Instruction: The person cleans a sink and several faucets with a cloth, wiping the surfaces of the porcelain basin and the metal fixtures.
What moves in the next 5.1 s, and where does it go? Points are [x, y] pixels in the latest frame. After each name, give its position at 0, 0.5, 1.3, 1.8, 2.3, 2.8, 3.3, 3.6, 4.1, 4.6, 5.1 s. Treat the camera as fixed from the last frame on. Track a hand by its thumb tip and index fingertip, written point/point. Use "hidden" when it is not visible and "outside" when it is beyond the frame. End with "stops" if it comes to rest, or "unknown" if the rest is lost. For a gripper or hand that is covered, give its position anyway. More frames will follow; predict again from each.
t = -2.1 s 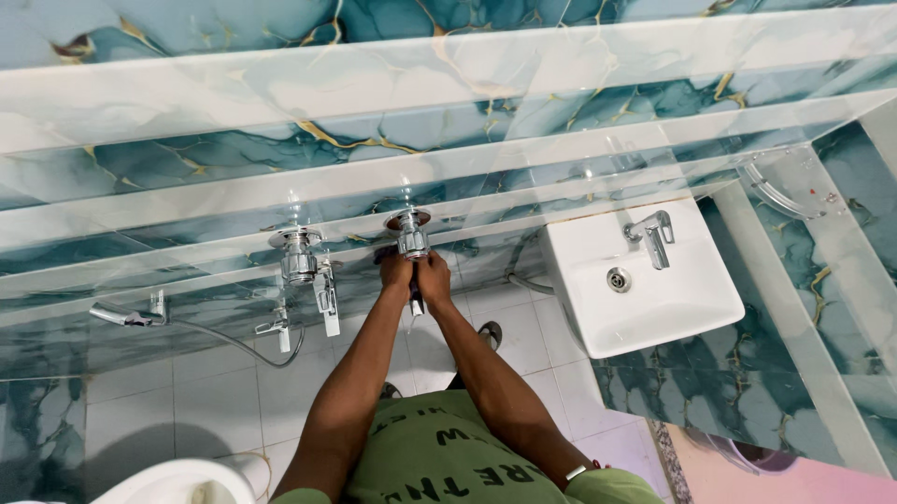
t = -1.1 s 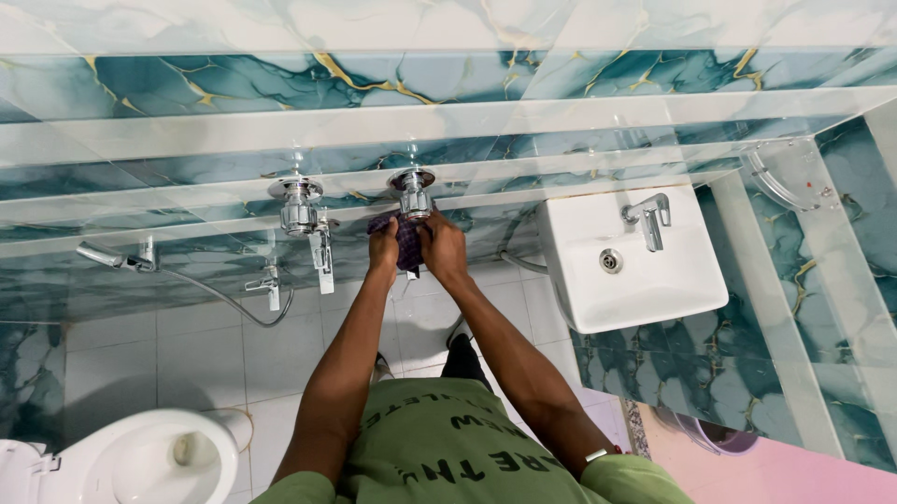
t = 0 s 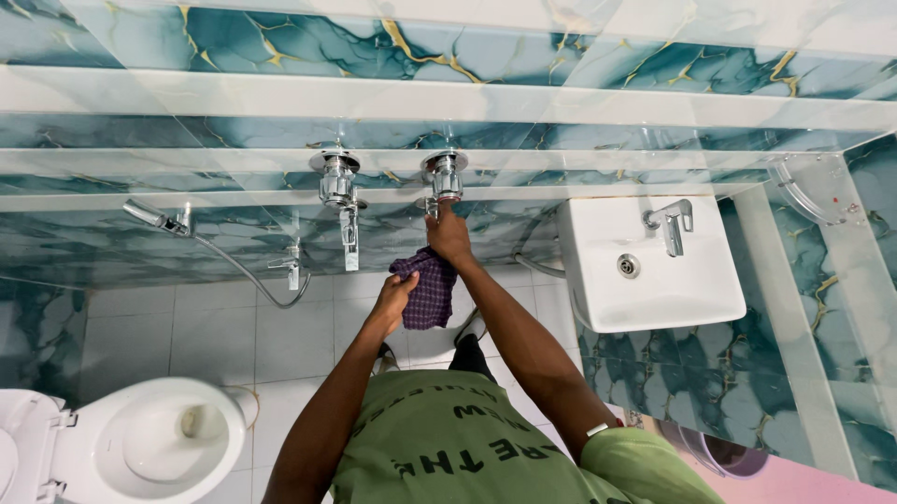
purple checked cloth: [428, 287] [435, 297] [436, 256] [439, 298] [444, 272] [401, 261] [351, 234] [355, 225] [348, 237] stops
left hand: [418, 272]/[421, 281] [428, 267]/[435, 278] [425, 245]/[432, 248] [433, 288]/[429, 301] [430, 272]/[435, 272] [390, 244]/[385, 243] [336, 210]/[336, 221] [347, 207]/[336, 220] [345, 208]/[346, 220] [334, 209]/[344, 228] [341, 211]/[344, 228]
right hand: [427, 216]/[438, 206] [441, 279]/[449, 265] [444, 248]/[448, 251] [443, 289]/[455, 292] [453, 245]/[461, 238] [402, 271]/[385, 272] [349, 211]/[365, 216] [359, 206]/[364, 215] [356, 214]/[367, 226] [357, 199]/[363, 217] [349, 209]/[361, 206]

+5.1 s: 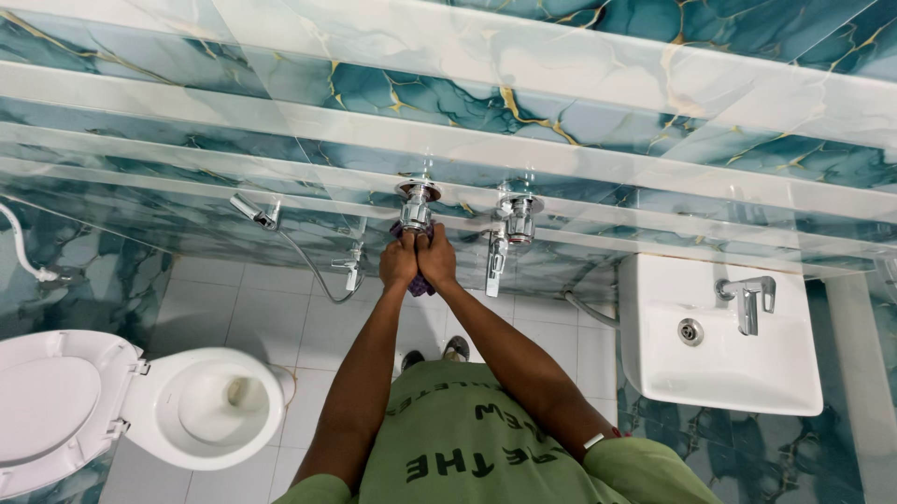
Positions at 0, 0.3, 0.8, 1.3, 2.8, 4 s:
purple checked cloth: [418, 260] [413, 255] [406, 256] [401, 317] [390, 310] [376, 308]
left hand: [410, 232]/[407, 247] [403, 235]/[403, 251] [398, 247]/[403, 266] [404, 298]/[398, 313] [390, 300]/[394, 312] [378, 289]/[379, 299]
right hand: [419, 234]/[430, 231] [416, 236]/[427, 233] [405, 258]/[423, 259] [403, 311]/[420, 304] [398, 294]/[405, 304] [373, 313]/[388, 314]

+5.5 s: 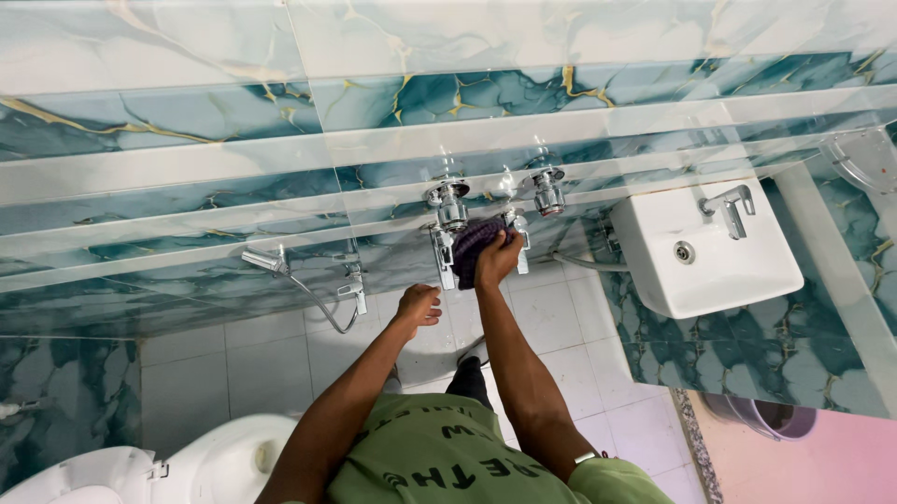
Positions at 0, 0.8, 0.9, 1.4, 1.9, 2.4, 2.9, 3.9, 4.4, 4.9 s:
purple checked cloth: [474, 246] [449, 251] [449, 248] [436, 246] [455, 253] [446, 260] [441, 253] [435, 252] [458, 254] [429, 251]
left hand: [438, 289]/[436, 293] [438, 246]/[430, 230] [439, 241]/[428, 232] [405, 244]/[414, 250] [439, 263]/[444, 232] [431, 266]/[434, 251] [437, 255]/[433, 235] [431, 256]/[434, 244] [451, 248]/[445, 228] [430, 256]/[434, 244]
right hand: [503, 231]/[512, 230] [464, 252]/[463, 222] [460, 256]/[461, 226] [456, 240]/[454, 235] [466, 242]/[469, 224] [464, 242]/[466, 235] [450, 243]/[449, 238] [451, 247]/[450, 241] [467, 246]/[453, 242] [440, 252]/[441, 239]

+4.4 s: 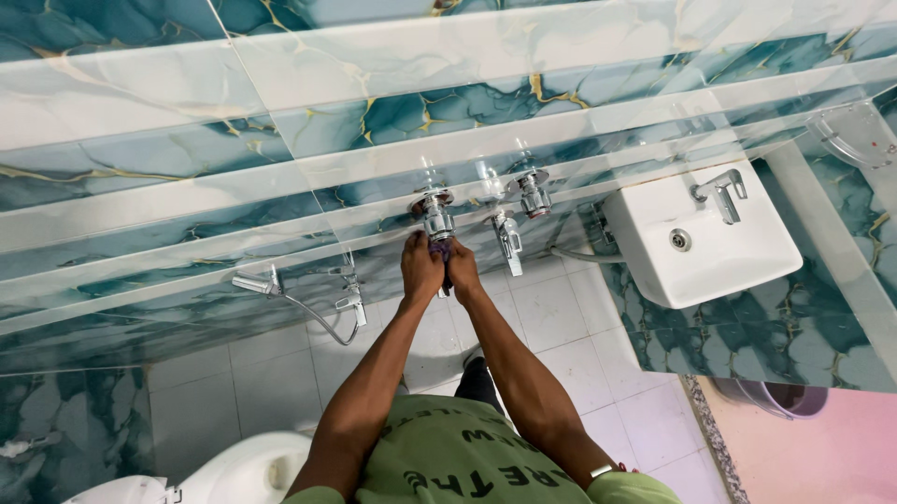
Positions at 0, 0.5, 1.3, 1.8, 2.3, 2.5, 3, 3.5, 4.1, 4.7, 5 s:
purple checked cloth: [440, 255] [411, 255] [418, 251] [419, 253] [430, 271] [435, 294] [441, 292] [433, 290] [425, 320] [410, 257] [417, 274]
left hand: [433, 250]/[425, 230] [413, 260]/[416, 246] [413, 252]/[415, 249] [412, 248]/[420, 239] [422, 289]/[423, 268] [424, 308]/[424, 280] [447, 299]/[421, 272] [441, 294]/[445, 290] [423, 321]/[424, 311] [412, 244]/[416, 245] [416, 264]/[421, 278]
right hand: [449, 246]/[435, 243] [421, 256]/[420, 243] [430, 249]/[433, 245] [430, 244]/[434, 240] [444, 286]/[443, 268] [451, 307]/[449, 288] [444, 270]/[441, 266] [436, 268]/[432, 265] [440, 317]/[435, 306] [440, 331]/[436, 333] [448, 341]/[443, 342]

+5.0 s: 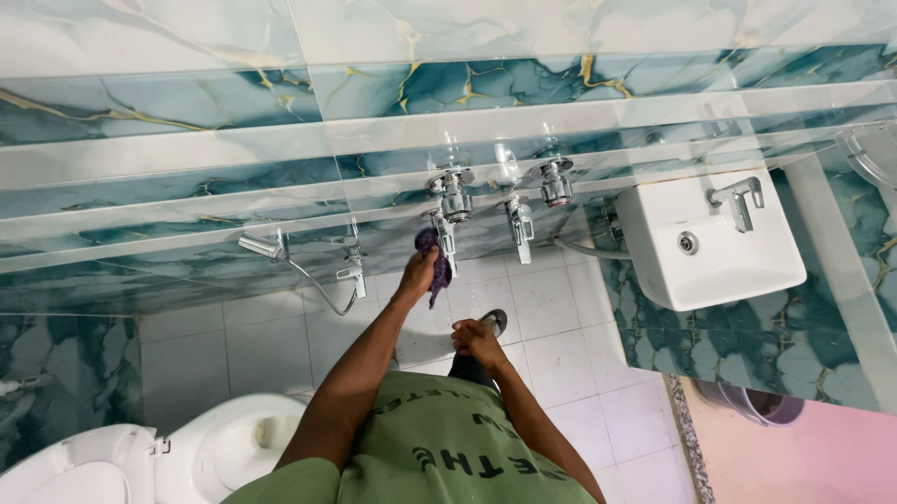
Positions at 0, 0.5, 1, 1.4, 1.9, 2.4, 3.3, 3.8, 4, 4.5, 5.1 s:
purple checked cloth: [435, 259] [432, 239] [439, 275] [445, 283] [472, 264] [463, 249] [448, 289] [459, 193] [460, 191] [475, 190] [462, 193]
left hand: [435, 249]/[437, 263] [435, 247]/[426, 231] [441, 274]/[431, 258] [461, 288]/[445, 276] [469, 295]/[462, 277] [445, 280]/[443, 272] [443, 295]/[445, 273] [436, 218]/[413, 179] [464, 222]/[449, 190] [504, 221]/[488, 189] [466, 209]/[436, 192]
right hand: [459, 328]/[454, 329] [473, 333]/[466, 333] [471, 322]/[465, 320] [459, 295]/[453, 286] [474, 271]/[469, 266] [462, 238]/[453, 243] [451, 310]/[452, 296] [444, 224]/[462, 182] [452, 224]/[462, 186] [470, 216]/[473, 192] [453, 212]/[466, 190]

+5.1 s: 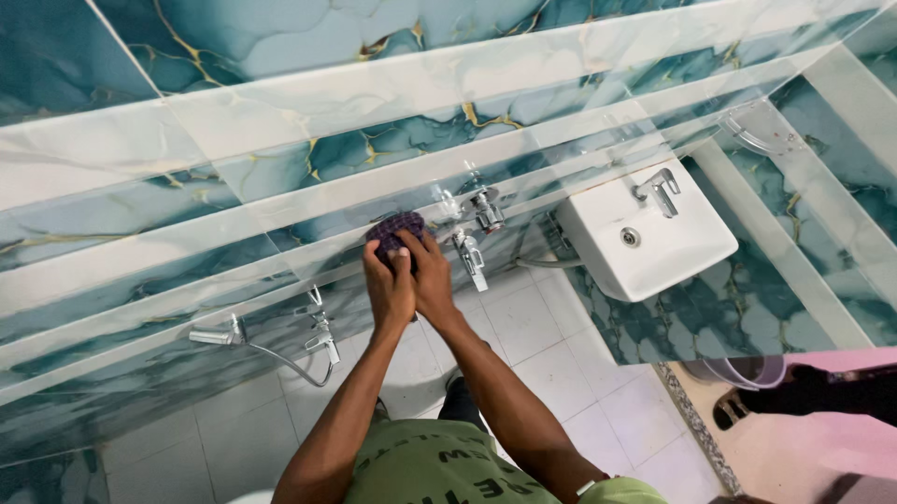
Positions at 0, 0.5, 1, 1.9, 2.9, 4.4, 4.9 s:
purple checked cloth: [397, 234] [406, 234] [414, 249] [397, 234] [403, 236] [402, 276] [415, 294]
left hand: [404, 248]/[374, 238] [450, 257]/[410, 226] [447, 287]/[404, 252] [419, 252]/[383, 239] [421, 253]/[391, 232] [380, 266]/[388, 262] [387, 280]/[383, 287]
right hand: [389, 254]/[398, 231] [428, 242]/[416, 234] [426, 269]/[431, 254] [403, 236]/[407, 236] [421, 231]/[413, 242] [395, 271]/[421, 242] [424, 282]/[426, 266]

